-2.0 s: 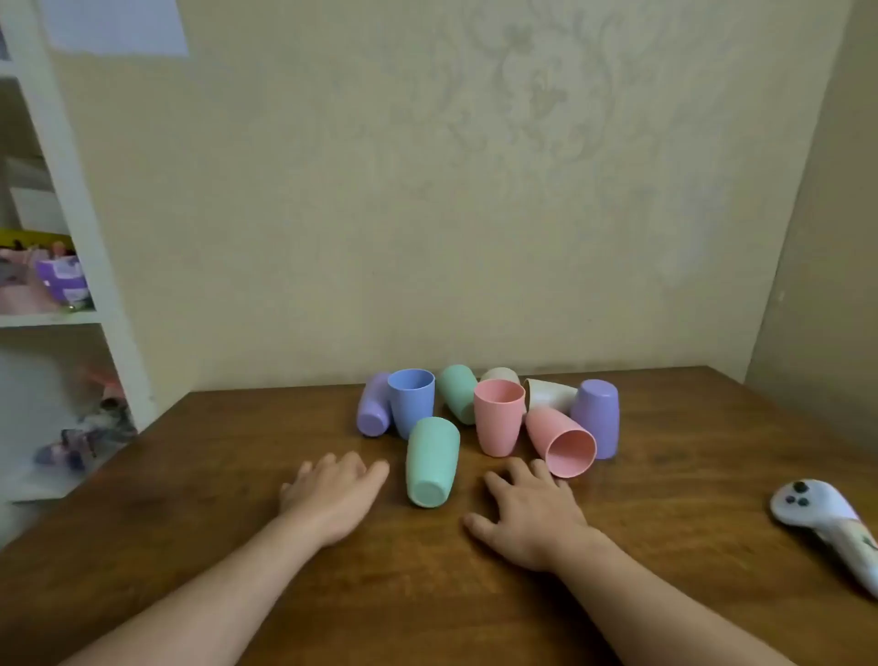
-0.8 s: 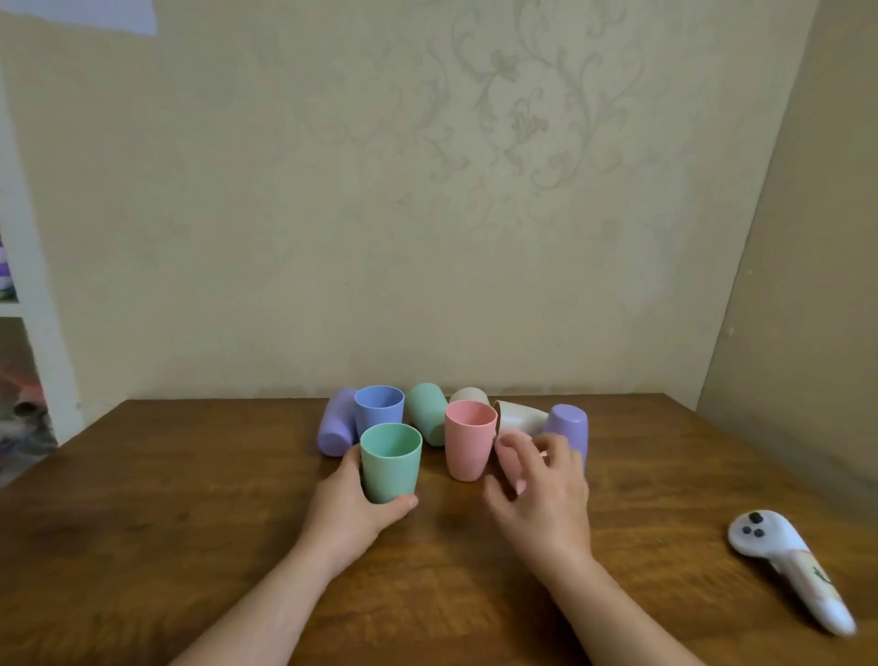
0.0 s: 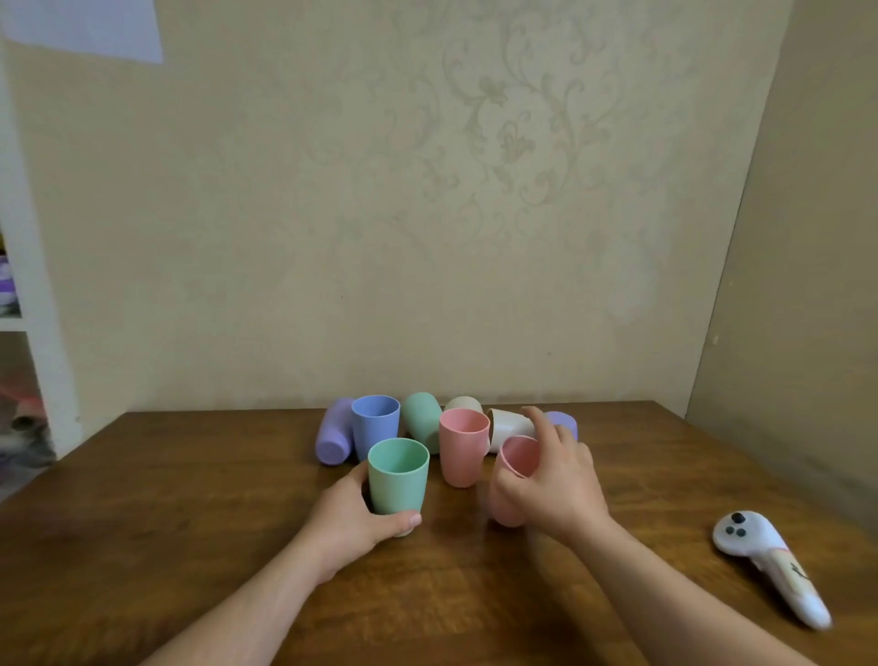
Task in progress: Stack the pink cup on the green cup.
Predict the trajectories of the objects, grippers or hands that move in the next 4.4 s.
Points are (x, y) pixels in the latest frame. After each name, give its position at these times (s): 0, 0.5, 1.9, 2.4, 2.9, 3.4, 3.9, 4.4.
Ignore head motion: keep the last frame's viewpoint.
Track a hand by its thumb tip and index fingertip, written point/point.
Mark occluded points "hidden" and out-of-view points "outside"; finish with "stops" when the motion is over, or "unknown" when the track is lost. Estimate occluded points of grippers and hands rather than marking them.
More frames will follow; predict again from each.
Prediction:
mint green plastic cup: (398, 479) (399, 481) (396, 480) (396, 478) (395, 480) (394, 480) (404, 474) (446, 474)
pink plastic cup: (516, 479) (501, 480) (398, 436) (399, 433) (398, 439) (391, 441) (405, 440) (447, 436)
pink plastic cup: (462, 448) (462, 448) (462, 448) (462, 451) (406, 379) (399, 402) (408, 401) (451, 401)
left hand: (421, 522)/(399, 475) (418, 510)/(398, 460) (421, 499)/(382, 452) (422, 496)/(379, 427) (423, 491)/(383, 430) (418, 493)/(385, 432) (425, 517)/(396, 460) (373, 464)/(371, 447)
right hand: (503, 464)/(526, 408) (474, 486)/(502, 455) (437, 444)/(491, 386) (437, 447)/(471, 428) (381, 377)/(422, 336) (373, 415)/(408, 371) (381, 502)/(402, 449) (424, 490)/(445, 458)

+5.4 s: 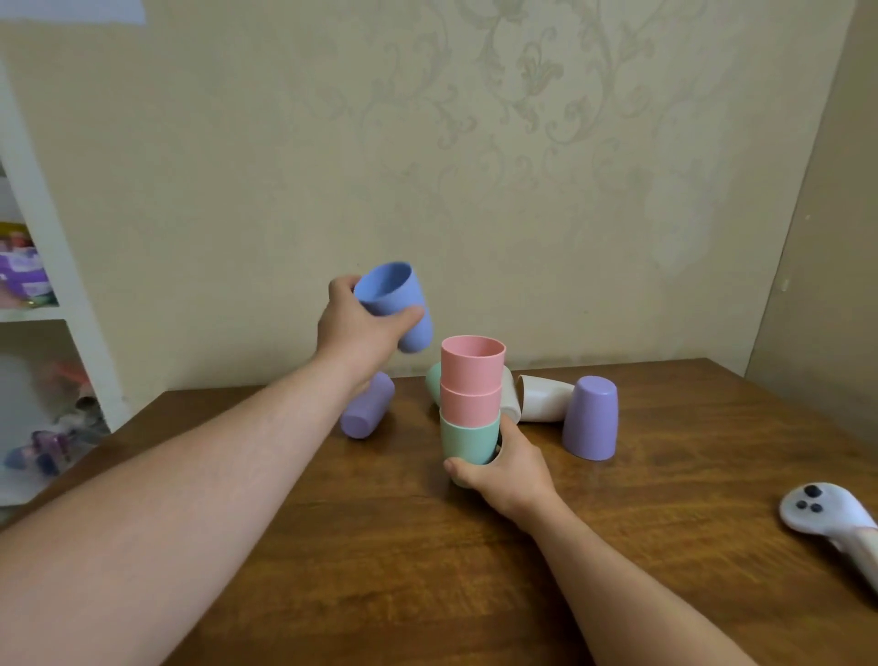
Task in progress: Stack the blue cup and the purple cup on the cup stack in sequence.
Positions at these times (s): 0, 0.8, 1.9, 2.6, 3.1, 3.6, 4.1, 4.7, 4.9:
blue plastic cup: (397, 305) (469, 331) stops
purple plastic cup: (368, 406) hidden (388, 401) (411, 230) (471, 284) (474, 293) (473, 292) (456, 293) (456, 293)
left hand: (416, 306)/(364, 278) (487, 349)/(444, 293) (401, 432)/(360, 370) (441, 245)/(398, 224) (491, 315)/(466, 283) (495, 324)/(458, 291) (489, 311)/(462, 286) (507, 422)/(444, 349) (494, 440)/(461, 387)

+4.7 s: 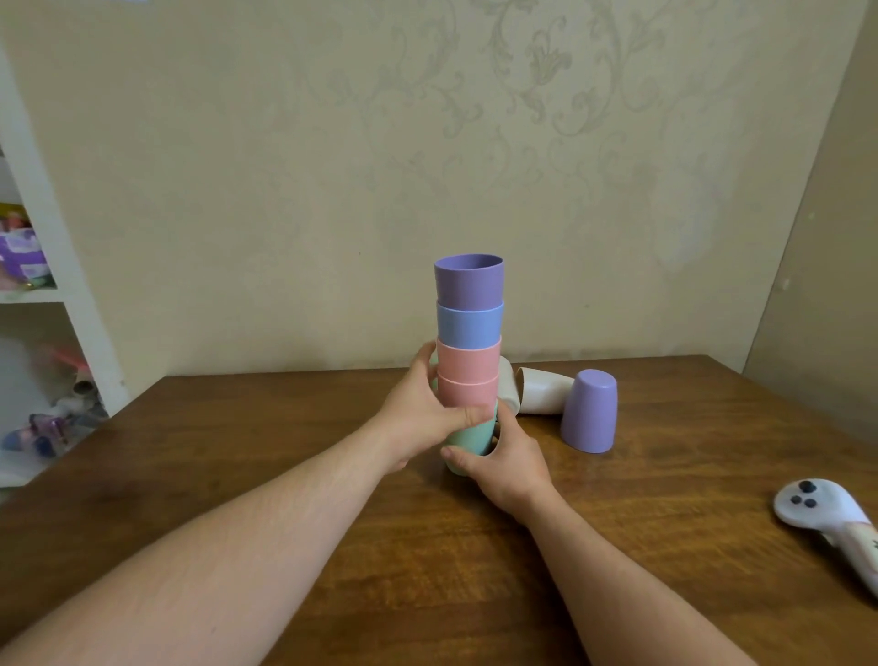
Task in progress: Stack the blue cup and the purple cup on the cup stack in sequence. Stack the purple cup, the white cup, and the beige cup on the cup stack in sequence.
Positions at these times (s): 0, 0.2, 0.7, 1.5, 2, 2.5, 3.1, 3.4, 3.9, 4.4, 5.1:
purple plastic cup: (590, 411) (590, 411) (590, 411) (558, 401) (461, 207) (462, 243) stops
white plastic cup: (545, 391) (545, 391) (545, 391) (545, 391) (545, 391) (545, 391) (509, 409) (538, 407) (553, 217) (460, 168) (463, 199)
left hand: (507, 412)/(446, 339) (493, 430)/(461, 377) (498, 420)/(452, 378) (504, 424)/(456, 373) (502, 320)/(464, 289) (501, 316)/(470, 291) (496, 324)/(459, 298) (493, 327)/(459, 298) (494, 322)/(458, 295) (492, 319)/(452, 295) (500, 324)/(457, 298)
right hand: (442, 449)/(474, 401) (438, 456)/(472, 394) (592, 399)/(554, 348) (542, 422)/(570, 387) (447, 209)/(468, 186) (444, 282)/(473, 234) (502, 434)/(514, 398) (515, 410)/(545, 372) (527, 194)/(570, 186) (424, 177)/(470, 145) (493, 342)/(518, 326)

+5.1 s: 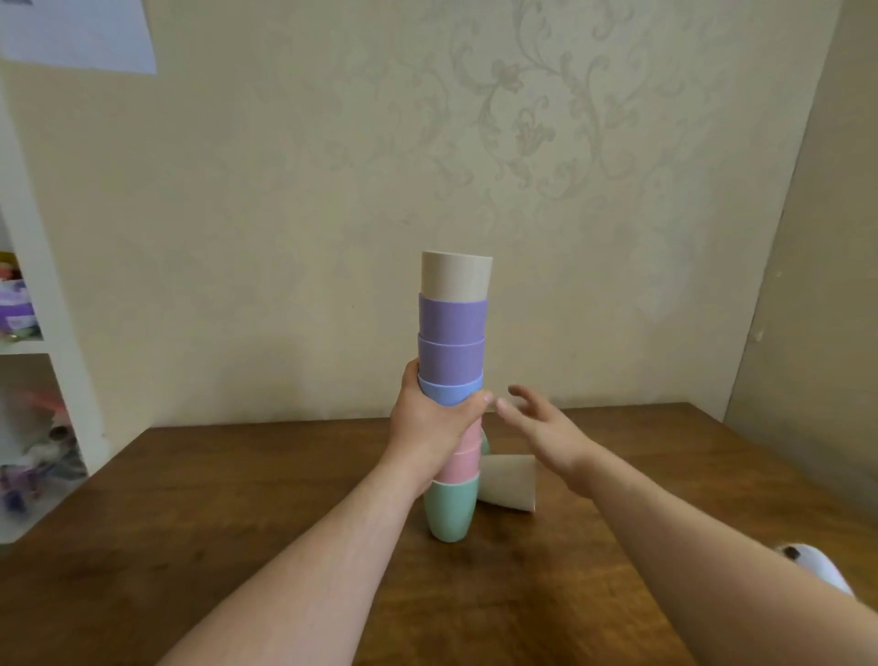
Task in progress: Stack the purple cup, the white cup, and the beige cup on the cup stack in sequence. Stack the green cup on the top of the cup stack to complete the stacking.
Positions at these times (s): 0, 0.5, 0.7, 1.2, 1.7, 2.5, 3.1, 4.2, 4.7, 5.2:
mint green plastic cup: (451, 509) (451, 509) (451, 509) (451, 509) (451, 509) (451, 509) (508, 510) (467, 498) stops
pink plastic cup: (458, 466) (458, 466) (458, 466) (458, 466) (458, 466) (458, 466) (519, 462) (478, 448) (481, 448) (473, 435)
pink plastic cup: (468, 435) (468, 435) (468, 435) (468, 435) (468, 435) (468, 435) (526, 429) (488, 409) stops
blue plastic cup: (450, 394) (450, 395) (450, 395) (452, 393) (462, 401) (462, 401) (527, 398) (484, 379) stops
purple plastic cup: (451, 363) (451, 363) (451, 363) (451, 363) (467, 361) (456, 358) (532, 361) (481, 347) stops
purple plastic cup: (453, 321) (453, 321) (453, 321) (453, 321) (453, 321) (453, 323) (534, 320) (480, 310) stops
white plastic cup: (456, 276) (456, 276) (456, 276) (456, 276) (456, 276) (456, 276) (542, 276) (478, 272) stops
beige plastic cup: (508, 482) (507, 488) (523, 471) (537, 437) (470, 203) (465, 234) (553, 232) (479, 233) stops
mint green plastic cup: (484, 442) (484, 442) (484, 442) (484, 442) (484, 442) (484, 442) (476, 472) (482, 104) (479, 188) (462, 191)
left hand: (493, 395)/(451, 365) (485, 395)/(451, 367) (486, 395)/(452, 366) (500, 377)/(441, 339) (487, 300)/(449, 293) (493, 358)/(458, 326) (468, 439)/(484, 414) (504, 132)/(418, 35) (487, 214)/(467, 151) (496, 305)/(412, 230)
right hand: (486, 410)/(509, 386) (502, 521)/(514, 452) (515, 485)/(520, 426) (515, 427)/(533, 410) (440, 189)/(475, 180) (464, 292)/(478, 286) (496, 482)/(511, 430) (444, 476)/(469, 419) (444, 475)/(468, 416) (450, 497)/(475, 443)

